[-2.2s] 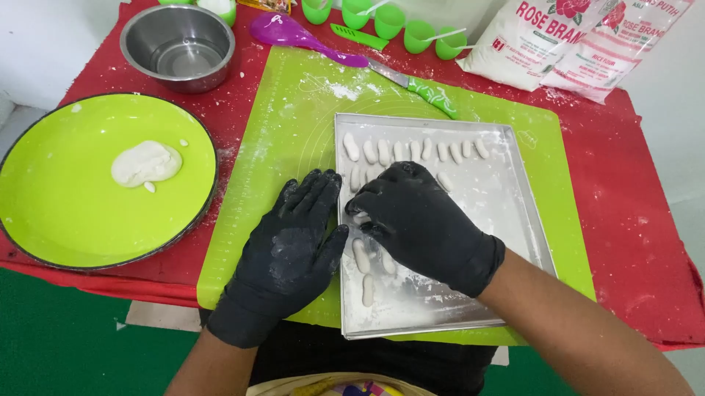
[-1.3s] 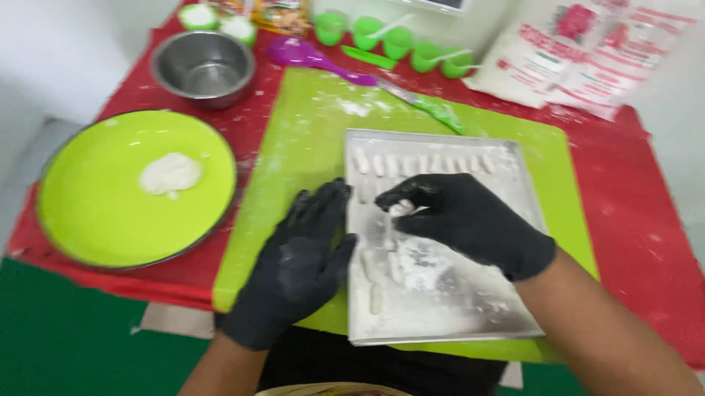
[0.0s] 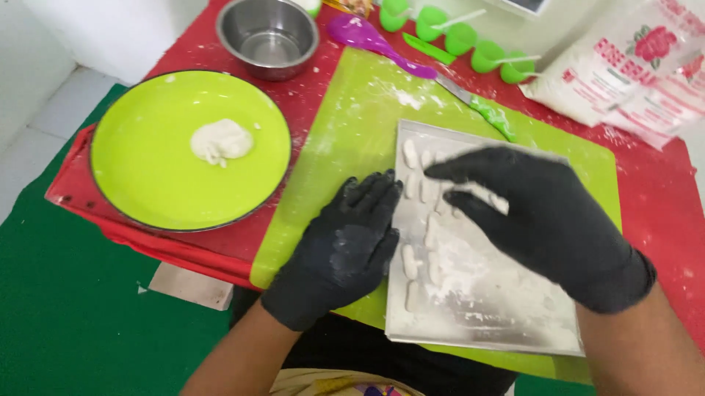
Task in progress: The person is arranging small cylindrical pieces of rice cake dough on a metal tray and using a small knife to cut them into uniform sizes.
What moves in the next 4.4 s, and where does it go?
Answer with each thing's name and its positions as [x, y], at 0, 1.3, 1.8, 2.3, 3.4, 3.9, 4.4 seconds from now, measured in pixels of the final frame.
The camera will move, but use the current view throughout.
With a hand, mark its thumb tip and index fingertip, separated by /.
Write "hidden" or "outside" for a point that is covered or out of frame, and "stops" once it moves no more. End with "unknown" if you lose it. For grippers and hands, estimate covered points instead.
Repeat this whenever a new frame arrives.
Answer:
long white dough cylinder: [431, 231] [434, 230] [436, 231] [467, 215] [554, 182] hidden hidden
right hand: [443, 203]/[428, 173] [444, 227]/[431, 209] [444, 228]/[440, 206] [477, 212]/[469, 193] [568, 171]/[559, 157] [519, 208]/[504, 182] [507, 213]/[494, 192]

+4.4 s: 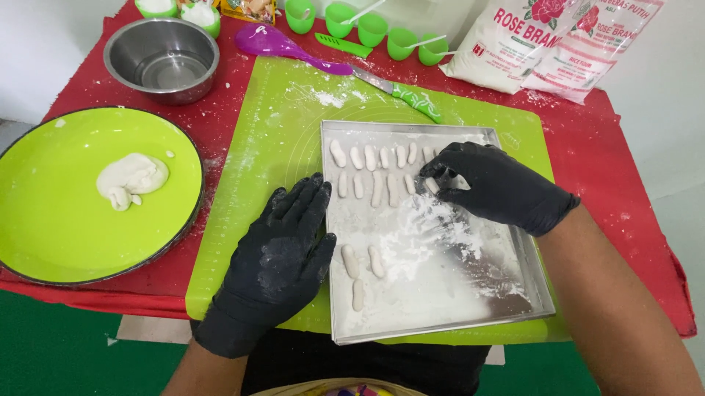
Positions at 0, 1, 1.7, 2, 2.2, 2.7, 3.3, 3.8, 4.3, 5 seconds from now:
short white dough cylinder: [432, 185] [465, 161] [478, 173] stops
short white dough cylinder: [410, 184] [410, 184] [410, 184] [410, 184] [410, 184] [410, 185] [414, 188] [460, 158] [466, 169] hidden
right hand: [439, 194]/[424, 176] [465, 166]/[455, 152] [486, 164]/[479, 155] [487, 154]/[478, 144] [436, 190]/[422, 169] [416, 193]/[405, 173] [416, 199]/[413, 180] [457, 168]/[458, 152] [471, 175]/[464, 152] [400, 200]/[392, 175]

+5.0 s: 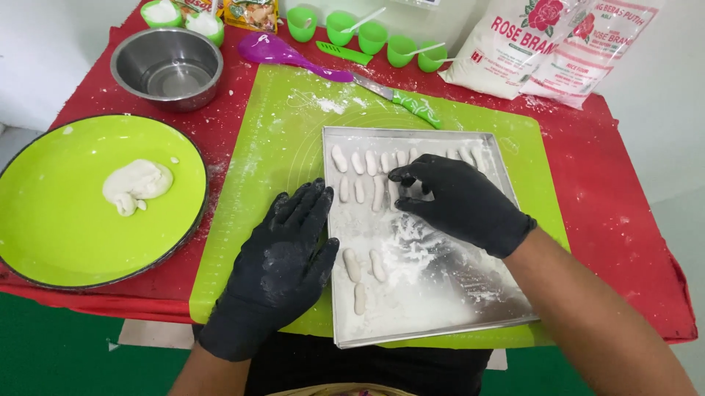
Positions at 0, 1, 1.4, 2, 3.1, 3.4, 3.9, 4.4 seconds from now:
long white dough cylinder: [393, 195] [394, 196] [395, 195] [396, 195] [497, 198] [493, 193] stops
right hand: [401, 205]/[392, 179] [397, 189]/[395, 174] [400, 190]/[387, 181] [398, 194]/[391, 182] [505, 203]/[497, 194] [503, 186]/[494, 171] [400, 213]/[384, 195] [405, 223]/[404, 211]

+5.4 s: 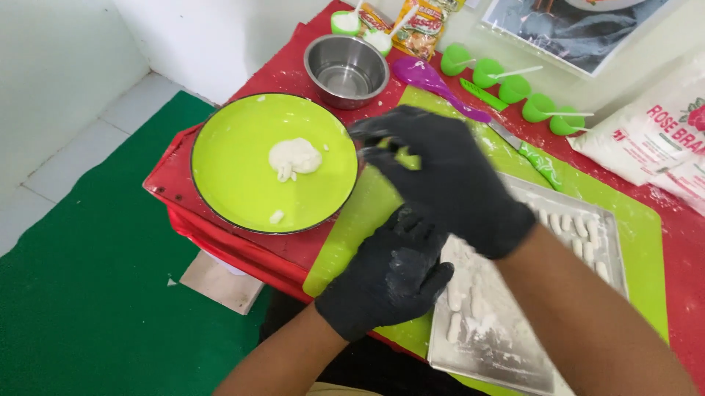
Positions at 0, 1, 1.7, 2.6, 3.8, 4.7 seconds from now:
small knife with green handle: [522, 147] [522, 147] [522, 147] [597, 220] [560, 264] [554, 266]
right hand: [367, 154]/[353, 133] [515, 239]/[505, 222] [564, 179]/[563, 158] [604, 229]/[594, 207] [574, 282]/[566, 259] [567, 283]/[558, 263]

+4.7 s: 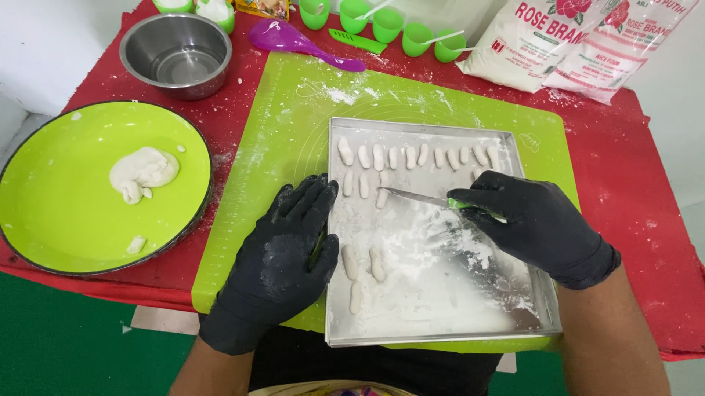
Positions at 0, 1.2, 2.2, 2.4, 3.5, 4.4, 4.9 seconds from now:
small knife with green handle: [447, 202] [473, 187] [399, 93] stops
right hand: [466, 214]/[453, 197] [489, 202]/[481, 180] [414, 101]/[399, 78] [397, 165]/[380, 157] [391, 214]/[373, 196] [394, 214]/[390, 194] [389, 216]/[376, 202]

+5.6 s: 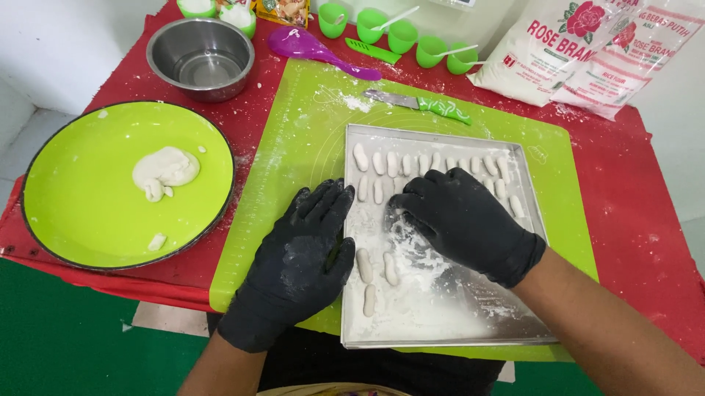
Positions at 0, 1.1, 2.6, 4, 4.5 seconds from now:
right hand: [408, 212]/[395, 205] [486, 178]/[482, 169] [422, 192]/[398, 180] [411, 203]/[404, 187] [419, 203]/[405, 184]

